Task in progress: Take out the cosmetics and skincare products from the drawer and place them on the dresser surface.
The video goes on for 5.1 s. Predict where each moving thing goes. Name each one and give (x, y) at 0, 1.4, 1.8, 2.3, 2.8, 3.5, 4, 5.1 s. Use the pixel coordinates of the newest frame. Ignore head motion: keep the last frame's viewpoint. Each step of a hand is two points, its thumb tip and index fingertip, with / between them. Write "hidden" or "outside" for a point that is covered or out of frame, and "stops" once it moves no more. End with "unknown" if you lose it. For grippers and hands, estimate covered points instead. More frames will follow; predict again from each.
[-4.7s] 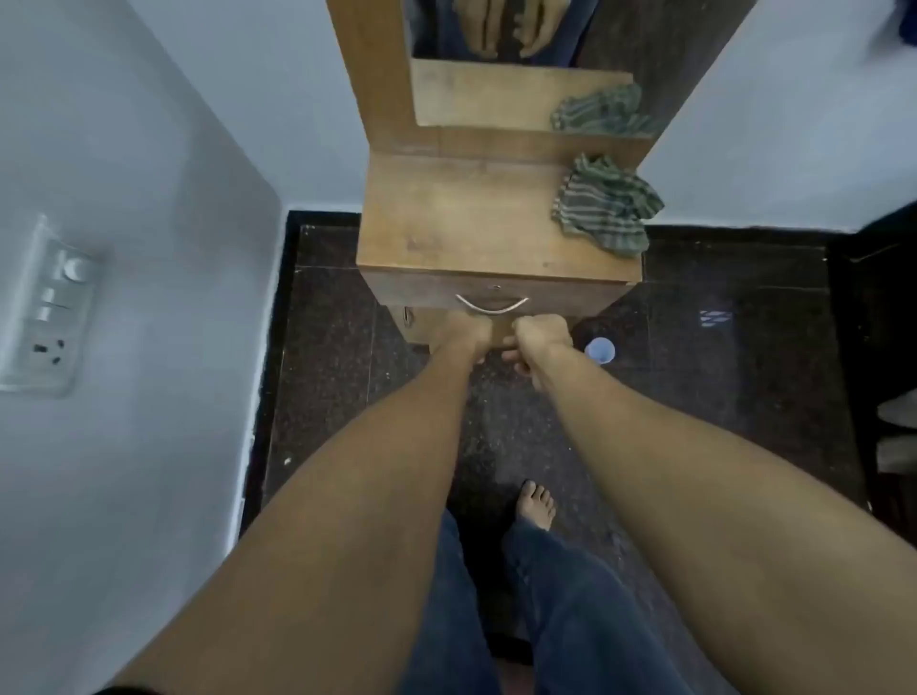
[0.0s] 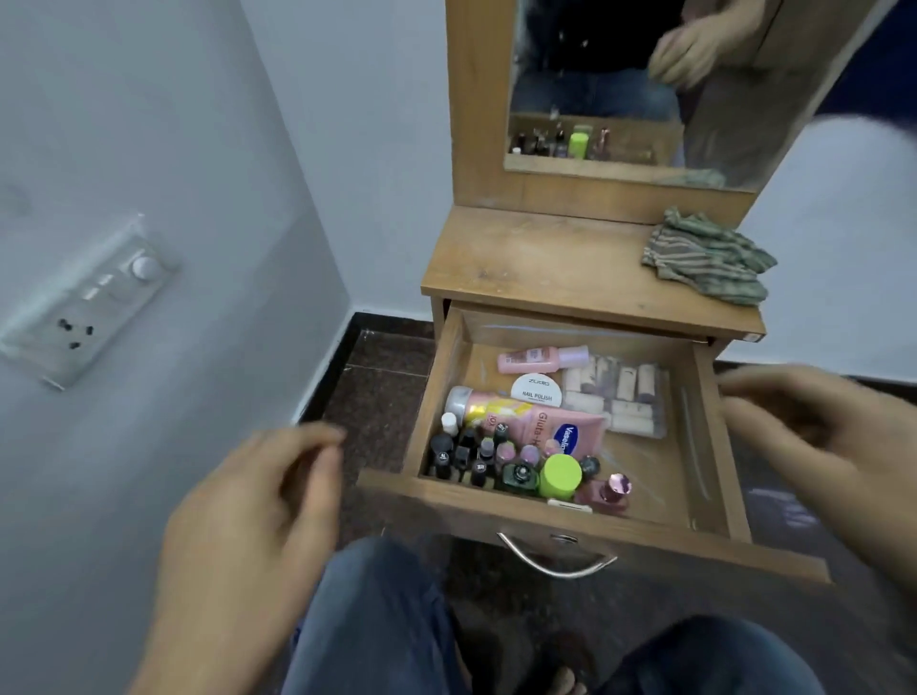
pink Vaseline tube: (530, 421) (560, 285) (497, 124) (489, 142) (486, 146) (492, 132) stops
small pink bottle with lilac cap: (542, 358) (542, 358) (542, 358) (542, 358) (535, 353) (495, 196) (478, 174) (469, 181)

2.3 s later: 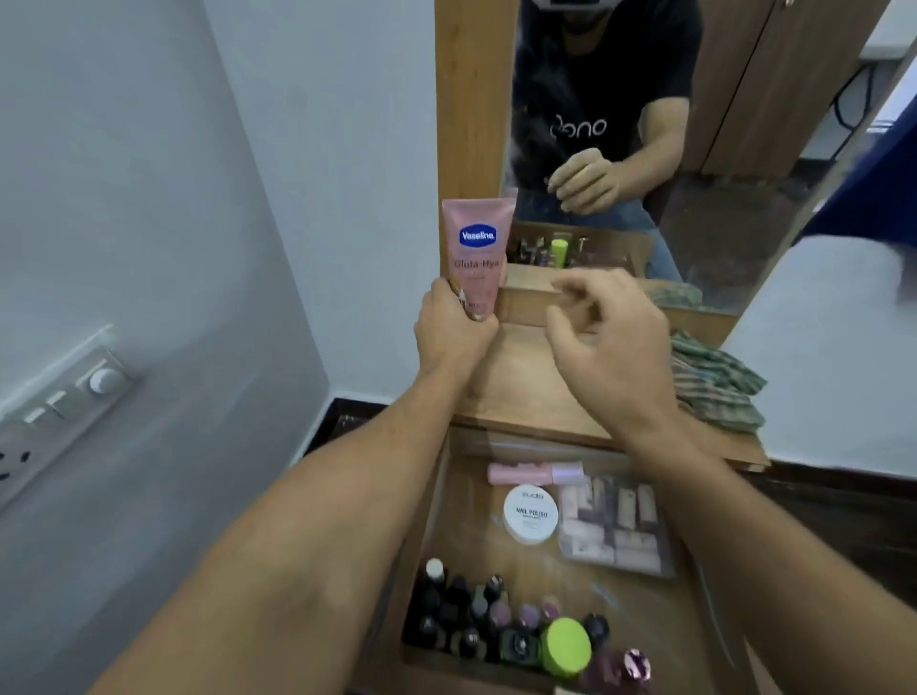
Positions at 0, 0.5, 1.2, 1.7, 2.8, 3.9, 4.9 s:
small pink bottle with lilac cap: (534, 473) (527, 473) (487, 335) (466, 294) (458, 300) stops
lime green nail polish with black cap: (494, 592) (494, 592) (494, 592) (494, 592) (494, 592) (495, 327) (489, 344)
left hand: (497, 312)/(460, 293) (508, 322)/(446, 285) (511, 354)/(497, 338) (490, 318)/(466, 311) (474, 348)/(408, 325) (465, 362)/(451, 343) (467, 372)/(447, 346)
right hand: (558, 308)/(553, 283) (596, 487)/(577, 460) (519, 400)/(525, 396) (500, 379)/(498, 368) (507, 576)/(482, 563) (509, 292)/(496, 293) (568, 680)/(565, 615)

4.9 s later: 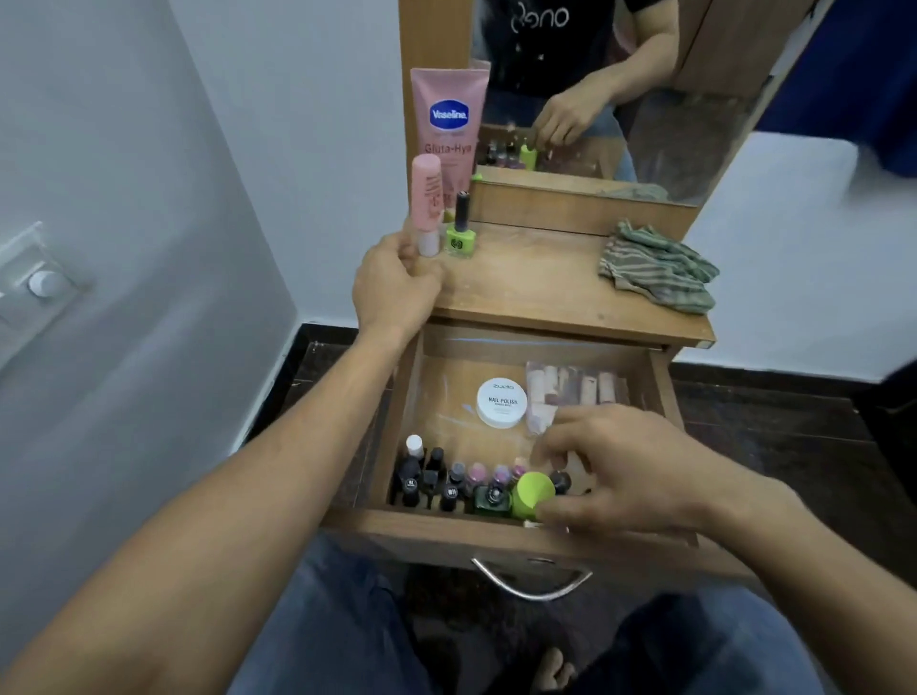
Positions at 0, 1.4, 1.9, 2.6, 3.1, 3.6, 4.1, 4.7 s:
lime green deodorant stick: (533, 496) (420, 218) (418, 236) stops
yellow lip balm with pink cap: (520, 469) (520, 469) (520, 469) (520, 469) (509, 338) (446, 244) (443, 227) (443, 227)
left hand: (439, 263)/(417, 239) (440, 260)/(411, 230) (443, 247)/(417, 256) (446, 269)/(389, 241) (440, 276)/(393, 242) (431, 273)/(396, 245) (432, 280)/(391, 244) (419, 291)/(386, 244)
right hand: (536, 509)/(533, 466) (408, 183)/(440, 189) (400, 209)/(438, 198) (522, 473)/(500, 443) (514, 337)/(524, 337) (446, 235)/(461, 233) (468, 245)/(491, 240) (410, 448)/(428, 431)

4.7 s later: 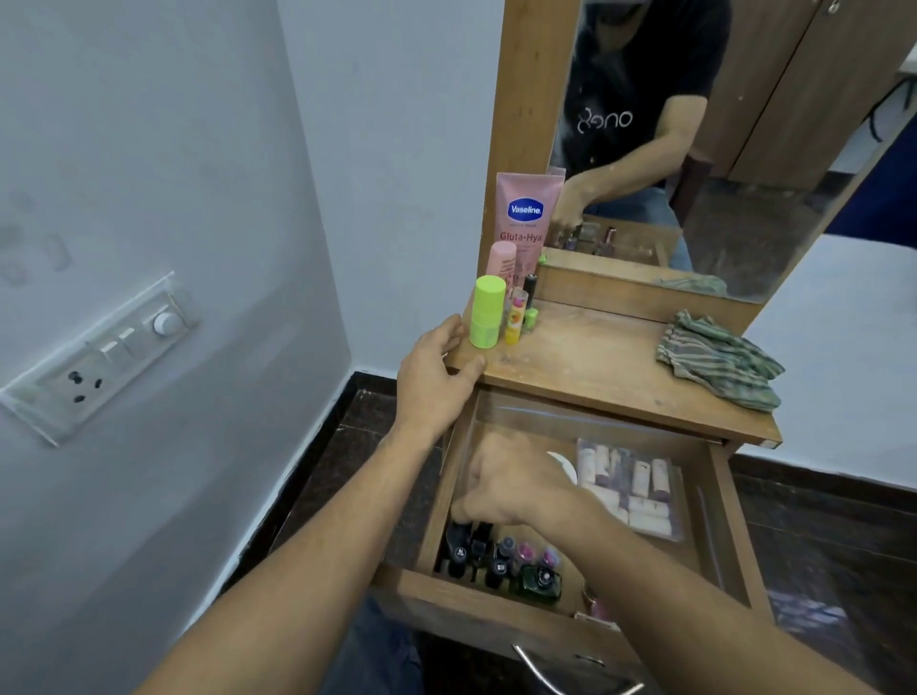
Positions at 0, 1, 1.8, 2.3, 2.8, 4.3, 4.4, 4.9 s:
dark nail polish with white cap: (457, 527) (507, 339) stops
dark red nail polish with black cap: (480, 542) (480, 542) (482, 540) (485, 506) (475, 335) stops
small glass bottle with dark round cap: (605, 579) (605, 579) (605, 579) (605, 579) (605, 579) (602, 580) (602, 576) (594, 312)
left hand: (482, 361)/(456, 315) (498, 358)/(477, 340) (477, 367)/(475, 340) (469, 364)/(469, 337) (483, 370)/(469, 341) (488, 360)/(471, 330) stops
right hand: (461, 514)/(480, 499) (503, 316)/(524, 307) (492, 527)/(489, 518) (485, 484)/(499, 480) (475, 306)/(492, 304) (596, 576)/(617, 556) (598, 571)/(614, 556) (591, 297)/(608, 308)

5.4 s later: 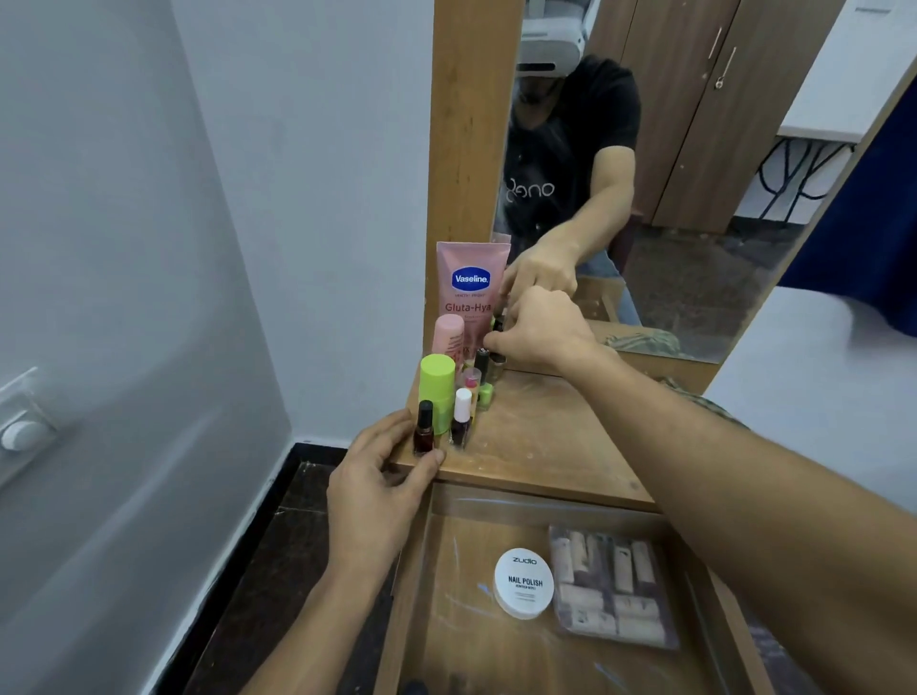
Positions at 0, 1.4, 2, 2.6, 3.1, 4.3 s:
pink perfume bottle: hidden outside (538, 359) (508, 365) stops
blue lip balm with purple cap: outside outside outside outside outside (538, 681)
right hand: (486, 342)/(507, 341) outside (545, 329)/(571, 345) (511, 339)/(526, 344) (510, 341)/(524, 344) (567, 690)/(548, 690)

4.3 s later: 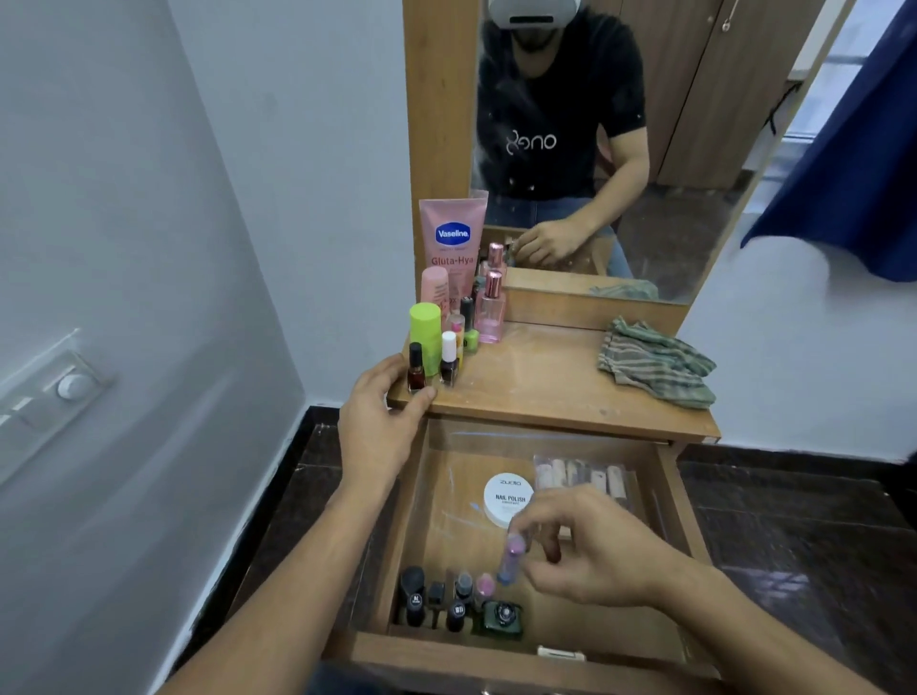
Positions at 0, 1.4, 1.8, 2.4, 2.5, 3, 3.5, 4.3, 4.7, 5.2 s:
blue lip balm with purple cap: (512, 557) (463, 332) stops
red lip balm with pink cap: (484, 586) (484, 586) (484, 564) (484, 529) (481, 460) (465, 362) stops
green glass perfume bottle: (502, 618) (502, 618) (502, 618) (502, 618) (502, 618) (502, 618) (502, 618) (502, 618) (501, 617) (502, 539)
right hand: (534, 562)/(519, 562) (481, 579)/(487, 555) (471, 585)/(479, 573) (477, 521)/(490, 512) (481, 456)/(498, 451) (456, 323)/(472, 345) (478, 330)/(484, 345) (477, 449)/(479, 446) (496, 626)/(492, 587) (510, 542)/(533, 530)

